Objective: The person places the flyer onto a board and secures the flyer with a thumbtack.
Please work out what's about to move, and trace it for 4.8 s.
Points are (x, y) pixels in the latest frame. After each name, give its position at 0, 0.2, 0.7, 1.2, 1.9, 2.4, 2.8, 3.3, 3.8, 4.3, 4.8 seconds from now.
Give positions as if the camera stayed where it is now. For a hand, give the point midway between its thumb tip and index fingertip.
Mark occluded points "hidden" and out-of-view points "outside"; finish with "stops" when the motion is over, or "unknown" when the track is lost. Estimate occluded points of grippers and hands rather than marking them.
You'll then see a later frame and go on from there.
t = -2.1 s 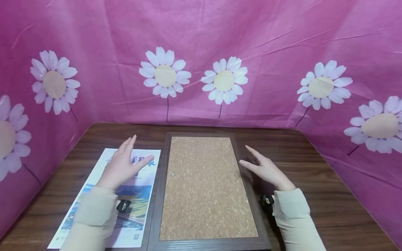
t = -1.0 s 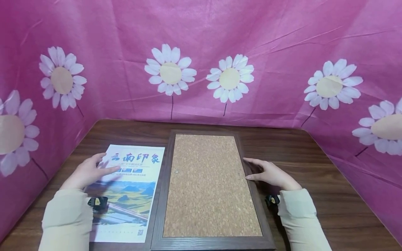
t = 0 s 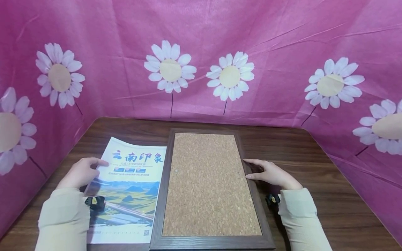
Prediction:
landscape travel flyer: (126, 185) (125, 185) (124, 177) (127, 170) (116, 156) (121, 154) (143, 155) (158, 161) (172, 164) (178, 166) (194, 167)
left hand: (100, 170) (98, 169) (99, 162) (99, 151) (83, 143) (90, 145) (113, 143) (132, 147) (148, 151) (155, 151) (173, 151)

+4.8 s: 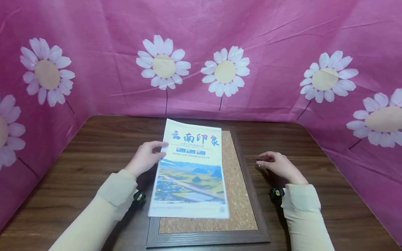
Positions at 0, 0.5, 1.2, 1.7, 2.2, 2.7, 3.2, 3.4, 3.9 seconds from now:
landscape travel flyer: (190, 166) (201, 174) stops
small metal thumbtack: (259, 166) (259, 166) (259, 166) (259, 166) (259, 166) (257, 165) (258, 166) (256, 166) (232, 138)
left hand: (168, 150) (179, 160) (179, 161) (180, 161) (173, 161) (171, 163) stops
right hand: (262, 161) (263, 163) (262, 168) (262, 169) (262, 169) (263, 169) (264, 170) (262, 165) (239, 139)

